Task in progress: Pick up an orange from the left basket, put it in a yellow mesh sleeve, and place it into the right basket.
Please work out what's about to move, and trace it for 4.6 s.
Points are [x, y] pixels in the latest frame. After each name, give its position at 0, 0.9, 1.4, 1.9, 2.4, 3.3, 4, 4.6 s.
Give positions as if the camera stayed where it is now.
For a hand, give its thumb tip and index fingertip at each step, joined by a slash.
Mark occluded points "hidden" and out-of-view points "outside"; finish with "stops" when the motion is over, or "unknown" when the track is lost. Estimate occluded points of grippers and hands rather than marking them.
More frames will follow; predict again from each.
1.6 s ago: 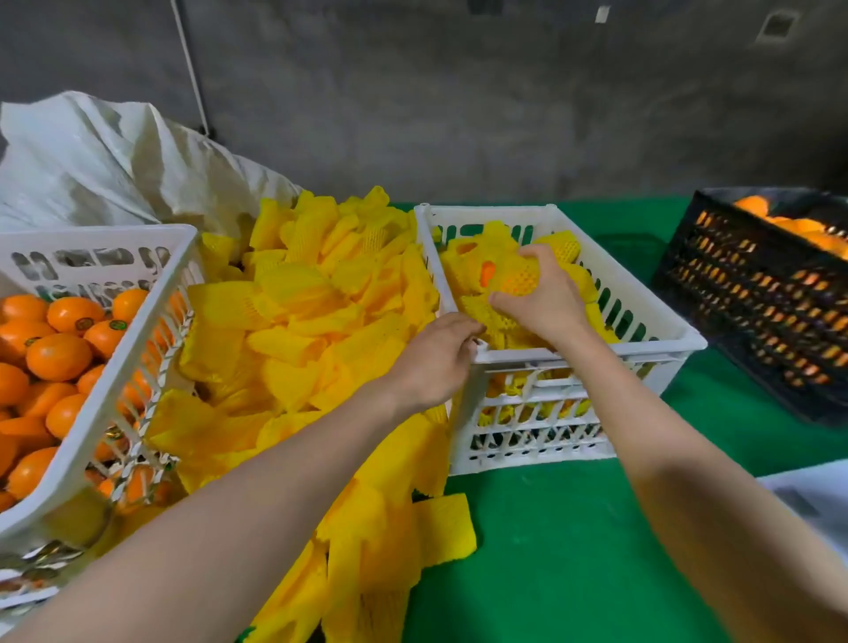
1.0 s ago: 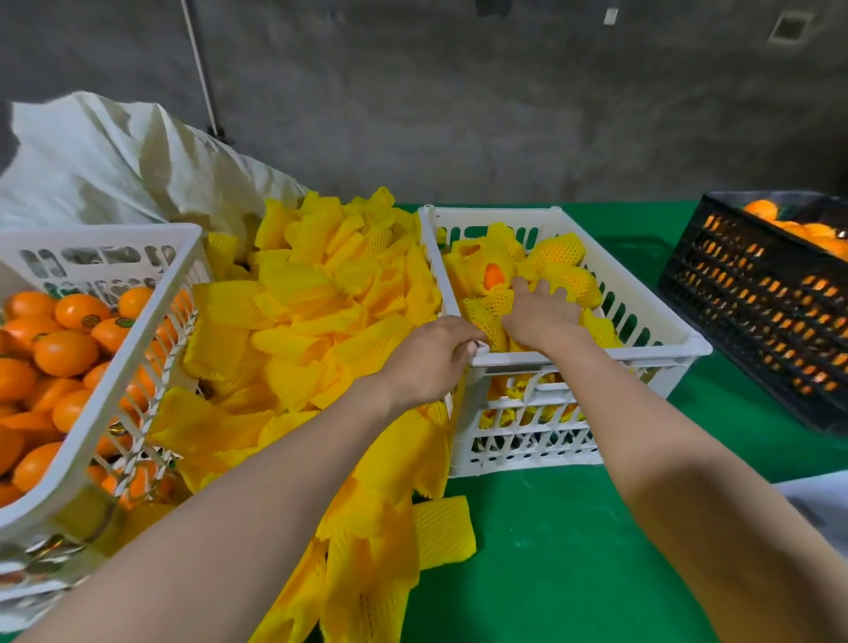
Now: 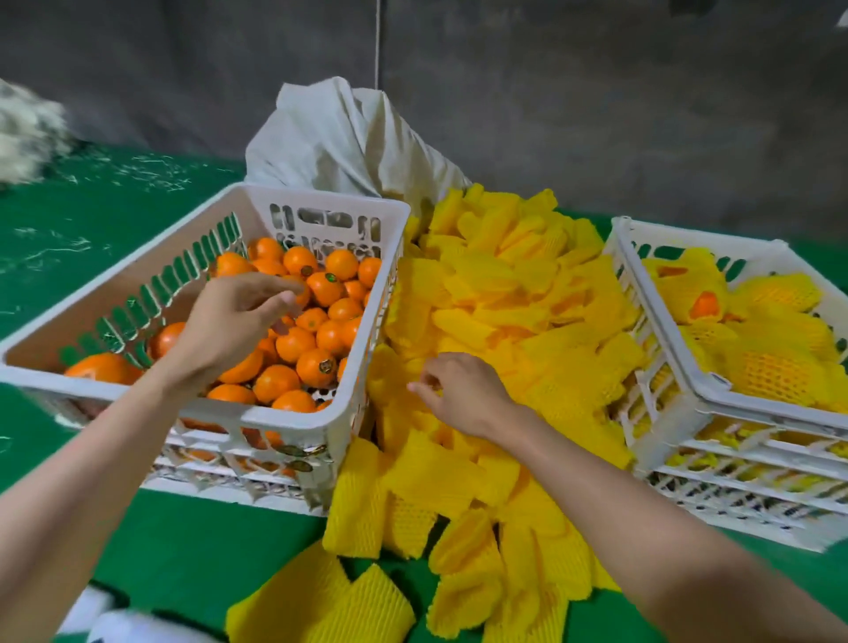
yellow mesh sleeve: hidden [386, 289] [283, 288] [303, 327] [465, 391] [518, 390] [483, 349] [488, 368]
orange: hidden hidden [233, 357] [270, 236] [444, 274] [483, 312] [480, 357] [491, 367]
left hand: [292, 292]/[303, 287] [384, 283]/[389, 257] [236, 376]/[248, 341] [286, 250]/[287, 220] [444, 290]/[437, 243] [473, 306]/[476, 291] [460, 299]/[508, 322] [444, 324]/[459, 337]
right hand: [407, 382]/[421, 378] [404, 266]/[422, 268] [320, 270]/[330, 256] [348, 296]/[333, 297] [464, 324]/[443, 319] [521, 350]/[499, 369] [540, 315]/[530, 323] [528, 330]/[477, 346]

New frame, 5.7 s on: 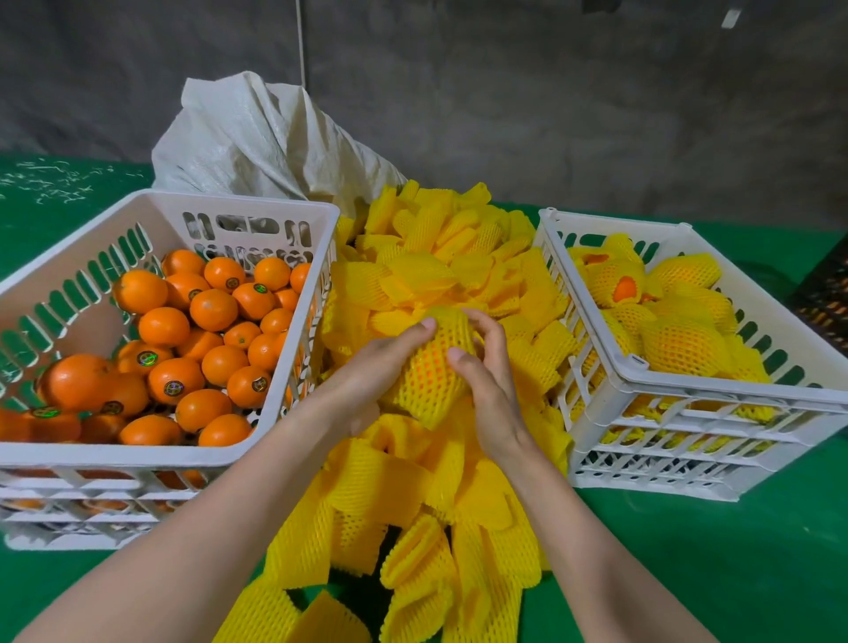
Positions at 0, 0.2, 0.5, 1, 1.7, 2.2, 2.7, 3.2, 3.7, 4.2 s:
yellow mesh sleeve: [431, 367] [428, 360] [547, 241] [575, 260] [607, 282] stops
orange: [431, 370] [429, 360] [547, 243] [575, 262] [607, 282] stops
yellow mesh sleeve: hidden hidden hidden hidden [378, 276] [313, 276] [192, 358] [175, 363] [363, 357] [405, 340]
orange: hidden hidden hidden hidden hidden hidden hidden [161, 295] [315, 270] [373, 300]
left hand: [438, 323]/[447, 342] [410, 296]/[433, 306] [325, 322]/[319, 308] [329, 317]/[329, 314] [343, 314]/[320, 275] [311, 259]/[296, 275] [82, 401]/[116, 358] [175, 322]/[175, 268] [323, 262]/[321, 242] [385, 274]/[378, 262]
right hand: [438, 347]/[451, 313] [405, 367]/[425, 317] [529, 227]/[564, 224] [567, 237]/[615, 198] [391, 271]/[405, 249] [335, 245]/[344, 241] [201, 316]/[199, 315] [205, 325]/[210, 321] [357, 297]/[350, 294] [416, 283]/[414, 290]

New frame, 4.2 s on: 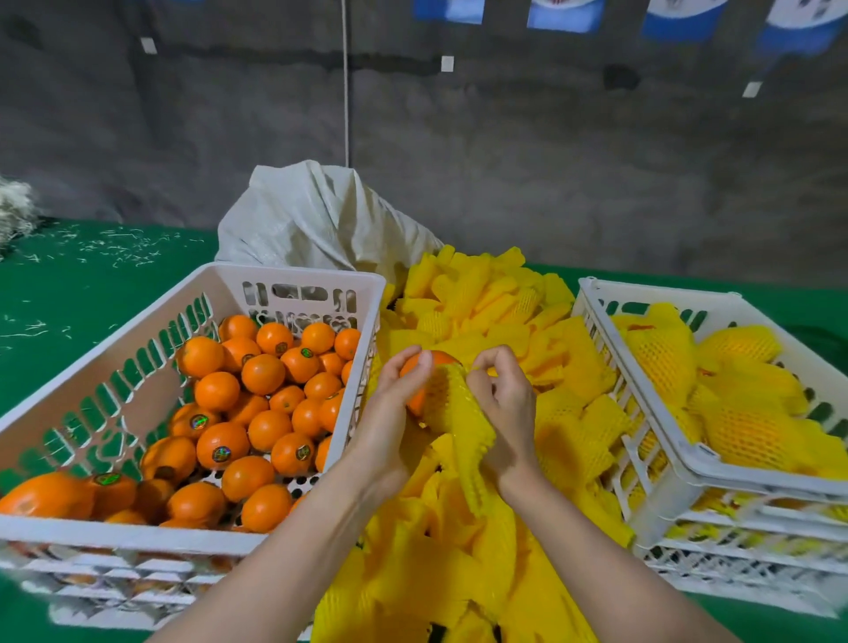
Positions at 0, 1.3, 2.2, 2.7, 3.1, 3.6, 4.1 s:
yellow mesh sleeve: [461, 424] [436, 384] [445, 383] [453, 386] [451, 390] [536, 407] [664, 294]
orange: [429, 382] [439, 385] [453, 382] [453, 383] [451, 391] [540, 401] [666, 299]
left hand: [444, 360]/[432, 342] [407, 337]/[443, 355] [400, 322]/[429, 360] [449, 327]/[480, 354] [455, 345]/[472, 354] [432, 355]/[432, 349] [452, 415]/[451, 406]
right hand: [472, 367]/[469, 373] [467, 334]/[466, 374] [464, 339]/[447, 346] [482, 325]/[483, 359] [470, 334]/[472, 343] [477, 421]/[503, 341] [635, 305]/[664, 281]

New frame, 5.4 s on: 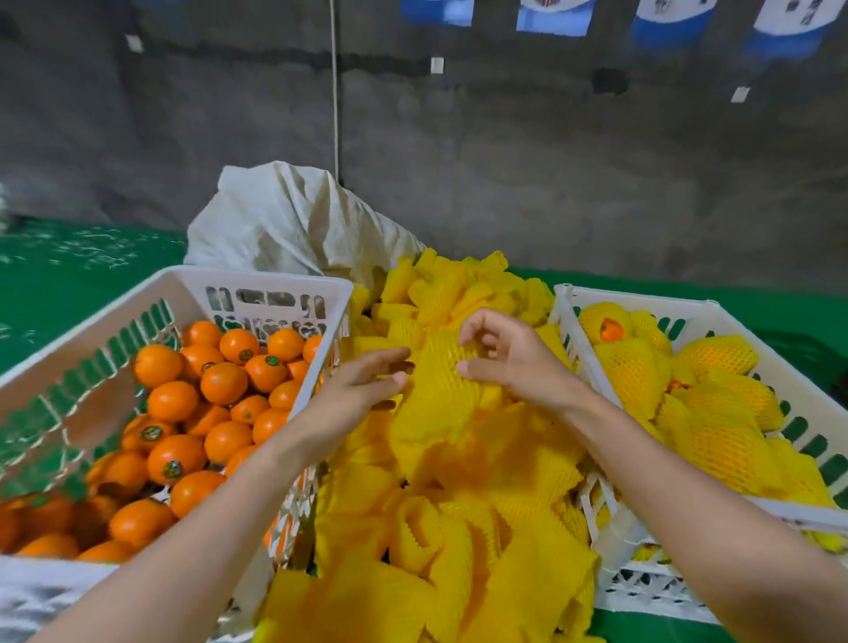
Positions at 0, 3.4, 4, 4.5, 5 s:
yellow mesh sleeve: [435, 395] [417, 403] [349, 418] [389, 401] [369, 398]
orange: hidden [349, 366] [356, 382] [378, 394] [371, 390]
left hand: [403, 375]/[416, 352] [376, 372]/[368, 330] [334, 345]/[357, 381] [360, 337]/[398, 368] [356, 350]/[379, 367]
right hand: [454, 370]/[460, 346] [428, 410]/[432, 387] [387, 351]/[404, 397] [413, 339]/[416, 387] [403, 348]/[372, 392]

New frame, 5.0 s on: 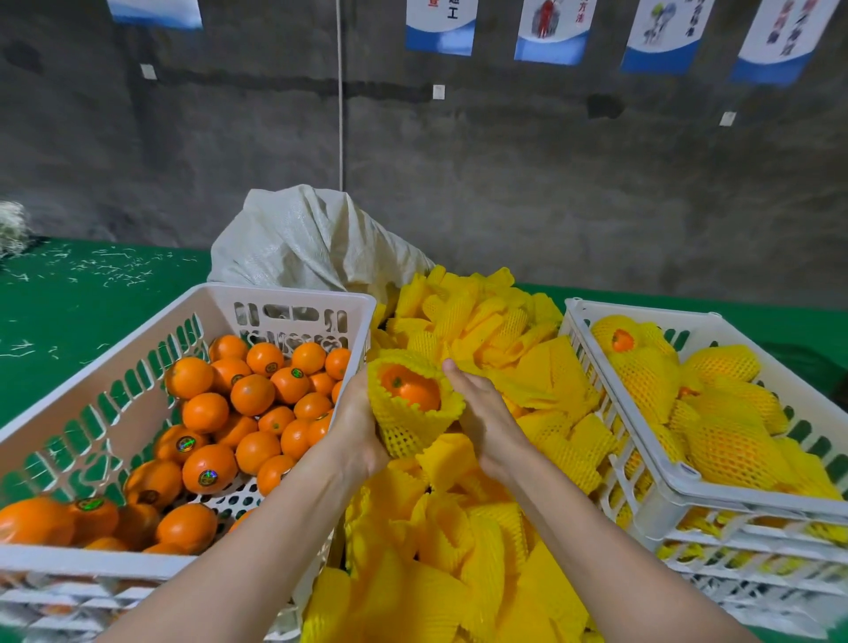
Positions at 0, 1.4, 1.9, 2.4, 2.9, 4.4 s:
yellow mesh sleeve: [412, 402] [421, 420] [425, 405] [577, 387] [723, 369] [688, 353]
orange: [413, 395] [423, 412] [424, 413] [583, 386] [721, 374] [683, 357]
right hand: [442, 356]/[417, 396] [456, 365]/[466, 396] [418, 408]/[445, 360] [537, 390]/[562, 350] [719, 345]/[737, 341] [488, 390]/[500, 353]

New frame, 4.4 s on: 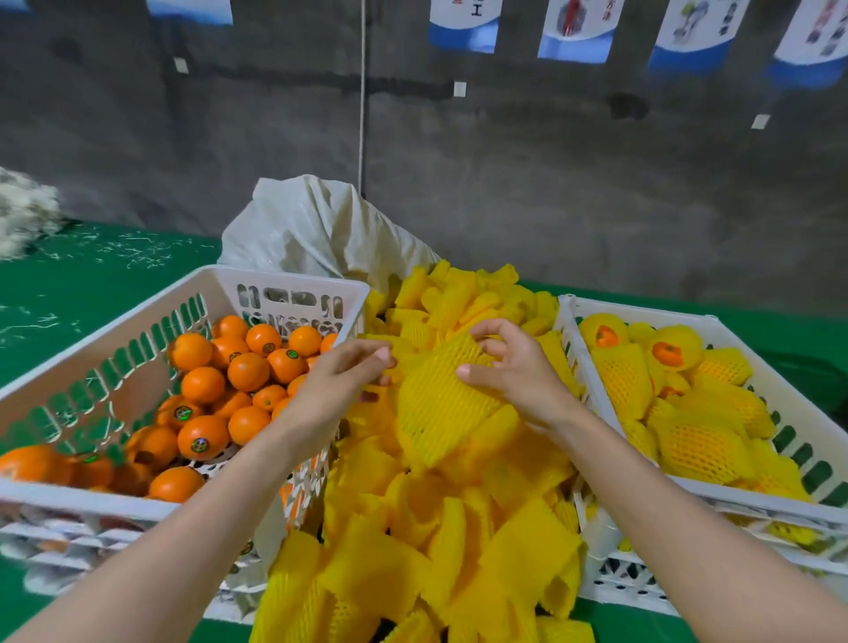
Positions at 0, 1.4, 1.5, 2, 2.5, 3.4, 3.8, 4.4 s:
yellow mesh sleeve: [444, 398] [232, 407] [218, 414] [254, 438] [309, 440] [375, 405] [364, 397] [379, 382]
orange: hidden hidden hidden [215, 368] [292, 358] [345, 377] [361, 382] [385, 370]
left hand: [394, 353]/[401, 348] [89, 461]/[71, 452] [86, 465]/[67, 464] [200, 349]/[215, 344] [294, 347]/[298, 334] [326, 334]/[375, 352] [348, 344]/[398, 353] [361, 333]/[396, 347]
right hand: [451, 371]/[465, 336] [233, 375]/[227, 367] [226, 377]/[204, 375] [256, 380]/[229, 388] [299, 376]/[298, 394] [387, 341]/[377, 358] [396, 348]/[388, 363] [420, 348]/[391, 379]

